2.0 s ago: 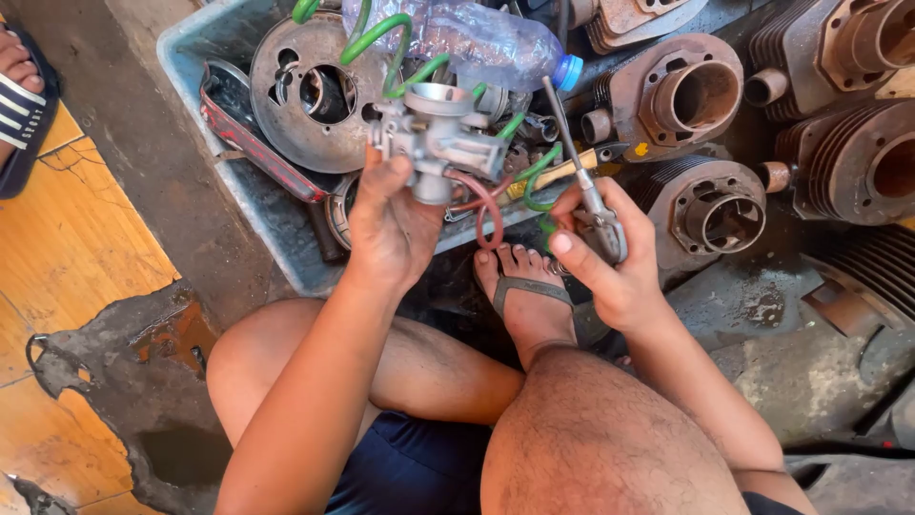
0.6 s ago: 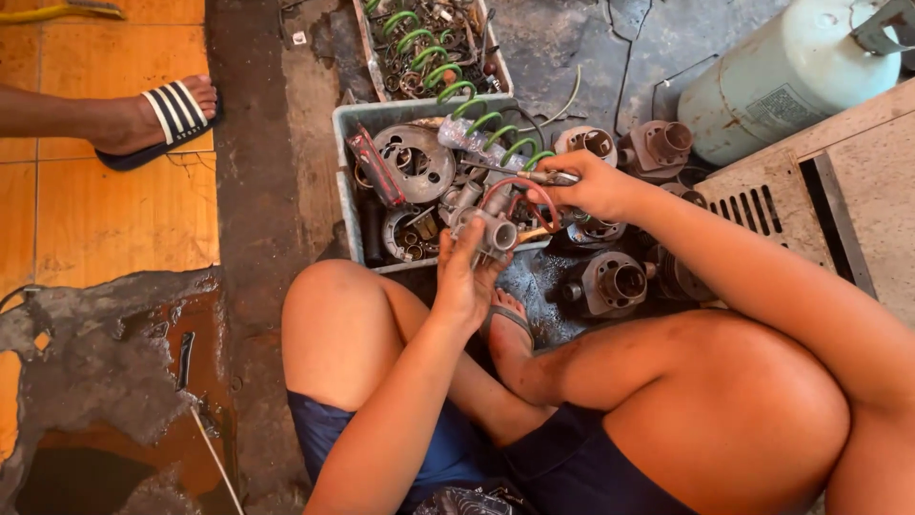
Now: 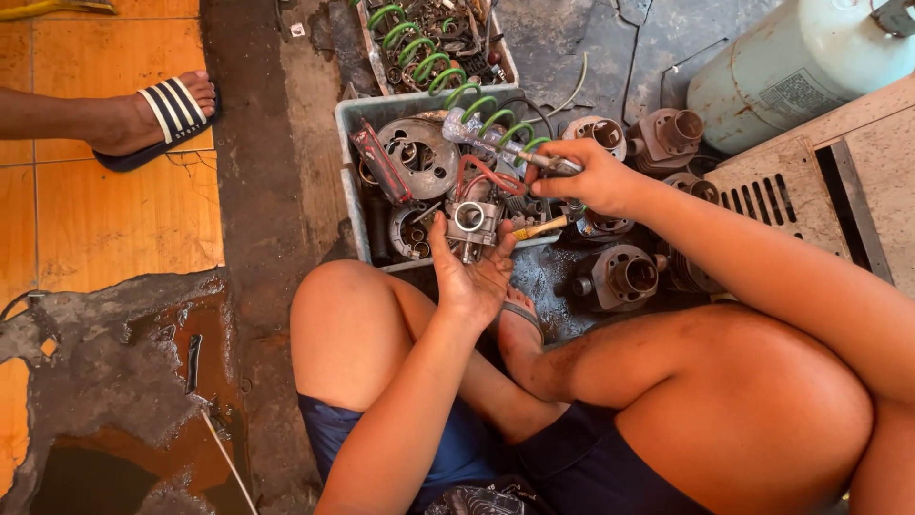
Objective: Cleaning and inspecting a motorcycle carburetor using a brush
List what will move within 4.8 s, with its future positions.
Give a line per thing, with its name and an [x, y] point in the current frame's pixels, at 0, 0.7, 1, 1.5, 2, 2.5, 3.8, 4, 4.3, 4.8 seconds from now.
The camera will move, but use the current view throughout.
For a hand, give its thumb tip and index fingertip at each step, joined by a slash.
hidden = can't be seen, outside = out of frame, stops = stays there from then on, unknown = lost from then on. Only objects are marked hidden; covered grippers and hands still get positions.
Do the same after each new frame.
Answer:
silver carburetor with red tube: [472, 225] [495, 232] [505, 225] [509, 214] [502, 212] [501, 214] [494, 231] [493, 230] [503, 218] [513, 218]
metal air blow gun with green coiled hose: [555, 164] [546, 169] [548, 167] [560, 163] [568, 171] [568, 179] [551, 172] [549, 175] [564, 173] [559, 173]
left hand: [438, 212]/[489, 221] [465, 217]/[520, 236] [471, 216]/[533, 235] [476, 218]/[551, 236] [471, 217]/[532, 220] [474, 216]/[506, 211] [466, 237]/[495, 241] [463, 233]/[494, 238] [472, 219]/[514, 232] [482, 219]/[510, 214]
right hand: [530, 188]/[528, 181] [513, 183]/[523, 183] [519, 184]/[530, 185] [527, 174]/[551, 146] [545, 190]/[535, 178] [539, 186]/[542, 193] [525, 182]/[542, 200] [522, 186]/[535, 202] stops

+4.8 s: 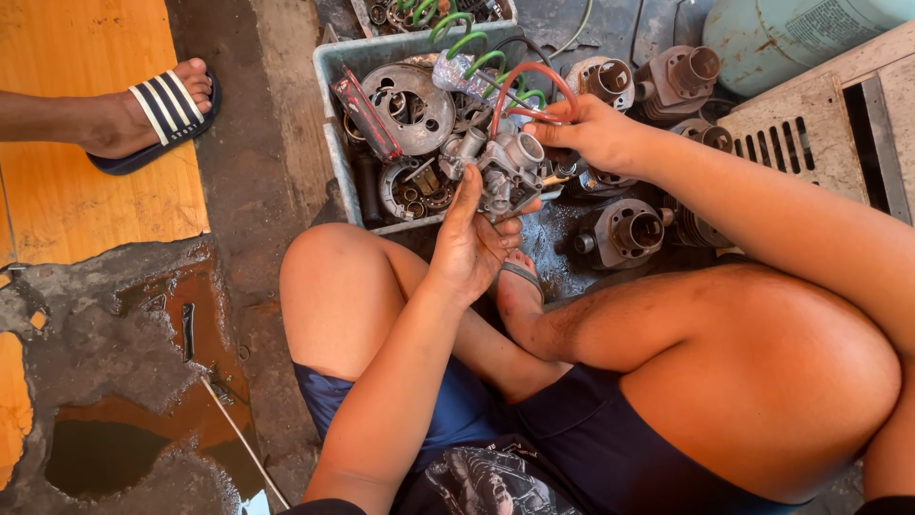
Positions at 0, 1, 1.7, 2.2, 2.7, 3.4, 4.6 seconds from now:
silver carburetor with red tube: [503, 167] [463, 157] [426, 147] [416, 143] [401, 165] [404, 145] [425, 140]
metal air blow gun with green coiled hose: [553, 117] [561, 123] [589, 63] [616, 24] [652, 7] [579, 90] [517, 162]
left hand: [469, 169]/[500, 164] [431, 163]/[461, 157] [389, 155]/[431, 144] [378, 155]/[430, 154] [371, 181]/[417, 198] [372, 170]/[426, 157] [403, 163]/[415, 173]
right hand: [528, 133]/[527, 147] [549, 150]/[556, 150] [571, 128]/[543, 54] [567, 95]/outside [603, 21]/outside [543, 111]/[545, 93] [521, 171]/[514, 150]

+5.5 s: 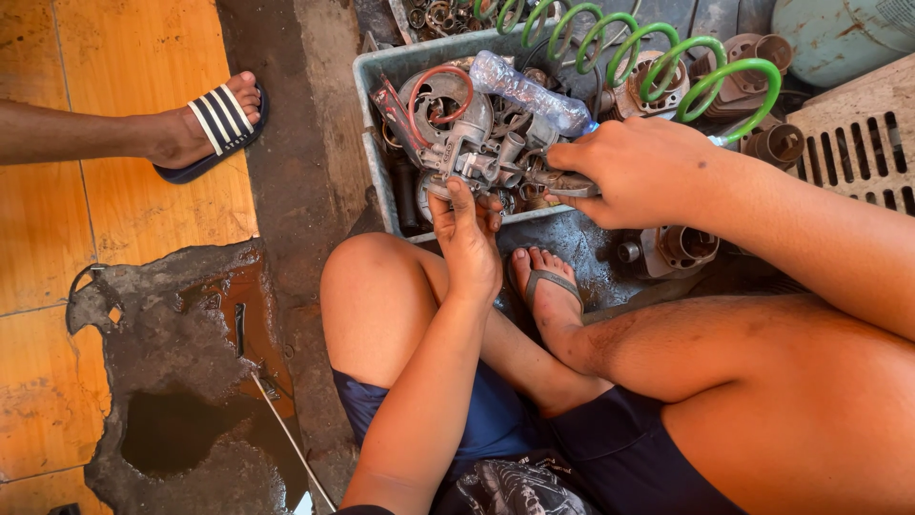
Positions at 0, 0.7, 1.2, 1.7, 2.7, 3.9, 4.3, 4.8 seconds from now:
silver carburetor with red tube: [469, 157] [471, 158] [478, 165] [461, 161] [516, 146] [526, 148] stops
metal air blow gun with green coiled hose: [563, 182] [563, 182] [564, 187] [549, 183] [576, 70] [536, 112] [525, 124] [534, 102]
rectangular metal reed valve block: hidden hidden hidden hidden [452, 171] hidden [468, 162] [437, 135]
left hand: [454, 184]/[458, 178] [458, 183]/[461, 175] [463, 182]/[471, 187] [461, 165]/[466, 180] [545, 169]/[531, 170] [477, 183]/[458, 163] [481, 174]/[469, 169] [427, 146]/[423, 144]
right hand: [568, 194]/[560, 170] [567, 193]/[564, 176] [564, 196]/[565, 180] [545, 193]/[546, 180] [554, 90]/[579, 93] [537, 129]/[532, 104] [534, 133]/[533, 112] [532, 115]/[540, 93]

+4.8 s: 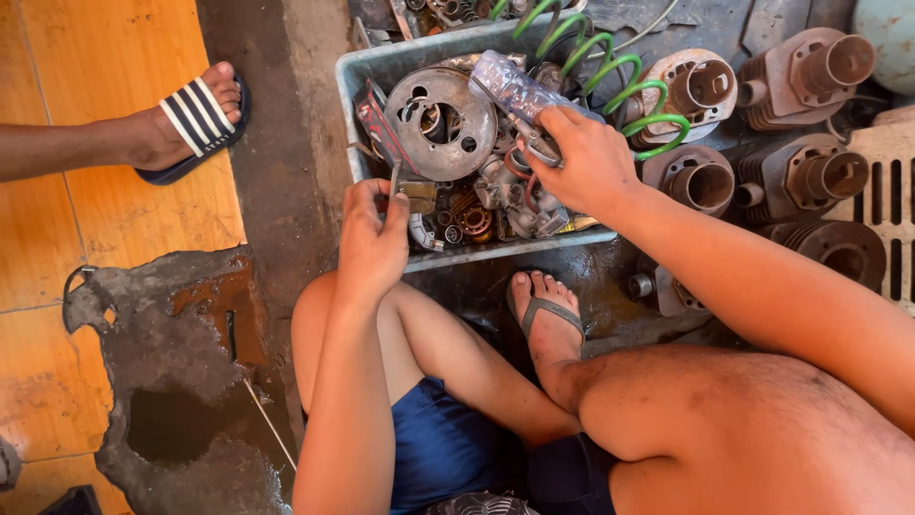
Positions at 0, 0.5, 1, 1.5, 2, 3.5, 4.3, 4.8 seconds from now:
metal air blow gun with green coiled hose: [533, 142] [538, 159] [570, 210] [564, 215] [550, 225] [529, 224] [530, 223] [549, 210]
rectangular metal reed valve block: [410, 193] [451, 198] [463, 179] [442, 180] [473, 195] [486, 202] [493, 205] [461, 190]
left hand: [401, 201]/[398, 194] [446, 210]/[437, 204] [470, 182]/[437, 151] [465, 199]/[430, 151] [477, 217]/[469, 161] [486, 226]/[492, 171] [480, 228]/[500, 177] [470, 215]/[468, 157]
right hand: [529, 157]/[541, 131] [521, 164]/[530, 144] [551, 218]/[566, 204] [543, 223]/[559, 210] [539, 233]/[551, 220] [531, 237]/[528, 208] [536, 235]/[529, 199] [548, 225]/[546, 206]

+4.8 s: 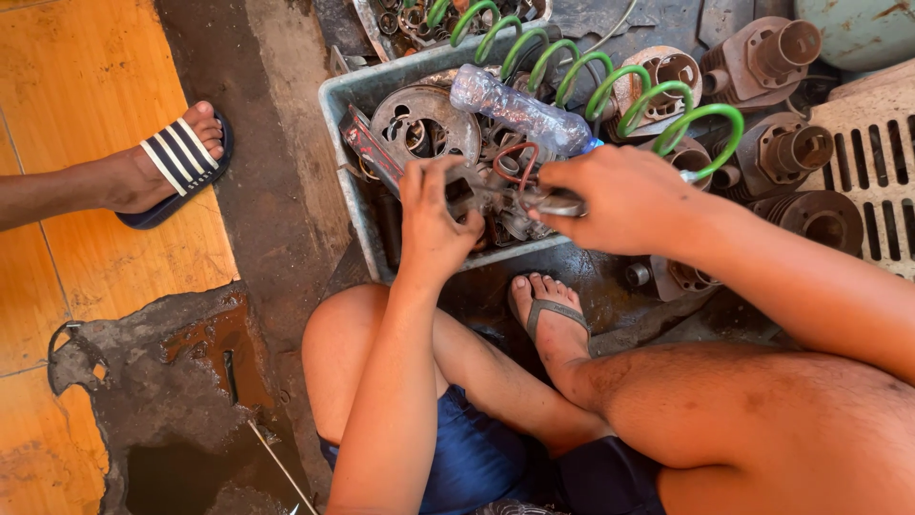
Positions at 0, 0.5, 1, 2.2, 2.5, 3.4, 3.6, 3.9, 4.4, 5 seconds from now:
metal air blow gun with green coiled hose: [552, 203] [568, 176] [569, 178] [588, 169] [594, 169] [580, 206] [570, 210] [567, 213] stops
rectangular metal reed valve block: [462, 195] [446, 167] [444, 169] [500, 197] [513, 203] [480, 186] [481, 185] [478, 183] [487, 185] [491, 187]
left hand: [471, 220]/[465, 163] [430, 165]/[436, 163] [422, 168]/[445, 153] [512, 218]/[480, 191] [516, 224]/[493, 208] [495, 214]/[450, 169] [495, 211]/[448, 166] [491, 209]/[444, 163] [498, 214]/[453, 166] [503, 216]/[456, 167]
right hand: [553, 217]/[547, 200] [540, 175]/[548, 174] [541, 176]/[551, 172] [558, 171]/[568, 166] [563, 166]/[572, 163] [555, 226]/[589, 203] [546, 222]/[581, 202] [551, 225]/[572, 198] stops

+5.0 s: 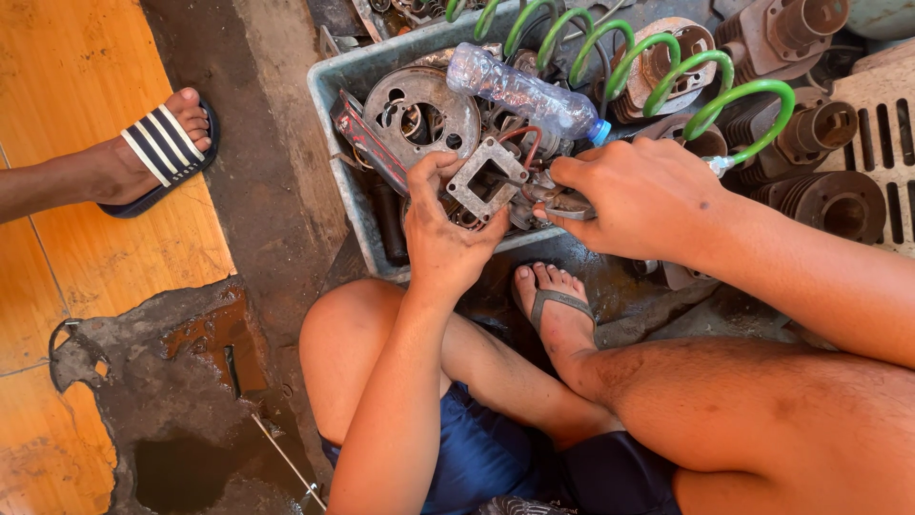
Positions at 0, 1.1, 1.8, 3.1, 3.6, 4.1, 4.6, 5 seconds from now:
metal air blow gun with green coiled hose: [565, 205] [568, 212] [565, 211] [563, 208] [558, 211] [560, 209] [558, 210] [577, 185]
rectangular metal reed valve block: [488, 179] [493, 183] [501, 186] [491, 179] [494, 180] [491, 179] [491, 180] [469, 177]
left hand: [501, 209]/[450, 158] [493, 217]/[466, 160] [503, 220]/[474, 162] [503, 212]/[453, 158] [502, 213]/[457, 158] [500, 211]/[454, 157] [503, 210]/[453, 156] [483, 205]/[435, 154]

